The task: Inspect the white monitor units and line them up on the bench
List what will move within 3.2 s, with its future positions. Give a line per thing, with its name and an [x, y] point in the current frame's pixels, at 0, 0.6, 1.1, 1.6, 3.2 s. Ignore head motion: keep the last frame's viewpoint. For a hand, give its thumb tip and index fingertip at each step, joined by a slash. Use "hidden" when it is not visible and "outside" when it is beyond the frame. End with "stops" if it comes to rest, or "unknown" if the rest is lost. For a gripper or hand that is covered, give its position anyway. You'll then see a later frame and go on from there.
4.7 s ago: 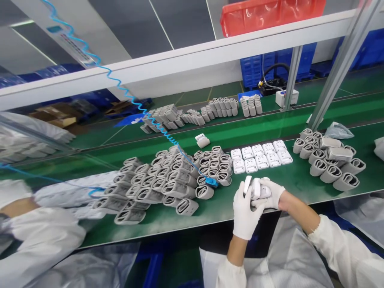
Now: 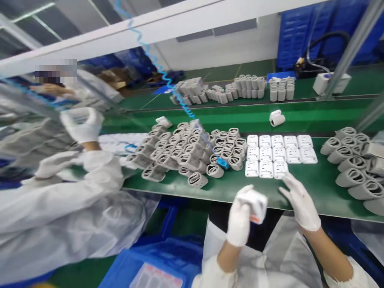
white monitor unit: [255, 206] [319, 179] [308, 177] [297, 175] [297, 171]
white monitor unit: [259, 200] [323, 173] [322, 177] [316, 174] [315, 172]
left hand: [255, 199]/[261, 185] [317, 193]/[314, 170] [314, 183]/[301, 165] [308, 187]/[311, 178] [308, 196]/[313, 181]
right hand: [289, 188]/[284, 177] [317, 176]/[313, 169] [315, 179]/[320, 179] [317, 177]/[321, 179] [317, 175]/[314, 172]

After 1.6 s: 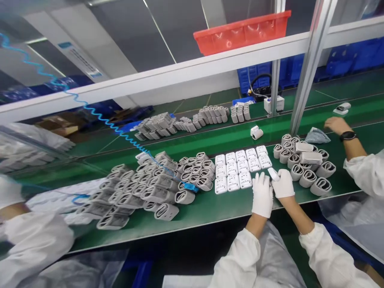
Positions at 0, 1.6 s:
left hand: [269, 186]/[270, 177] [267, 193]/[269, 179]

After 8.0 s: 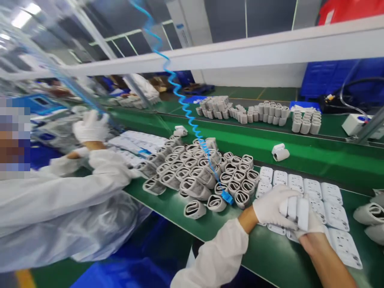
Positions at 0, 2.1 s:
bunch of white monitor units: [296, 210] [291, 199]

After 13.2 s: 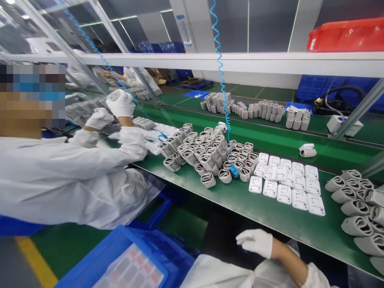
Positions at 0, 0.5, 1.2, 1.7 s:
right hand: [241, 248]/[233, 243] [275, 175]/[276, 166] [275, 178]/[274, 169] [275, 174]/[273, 166]

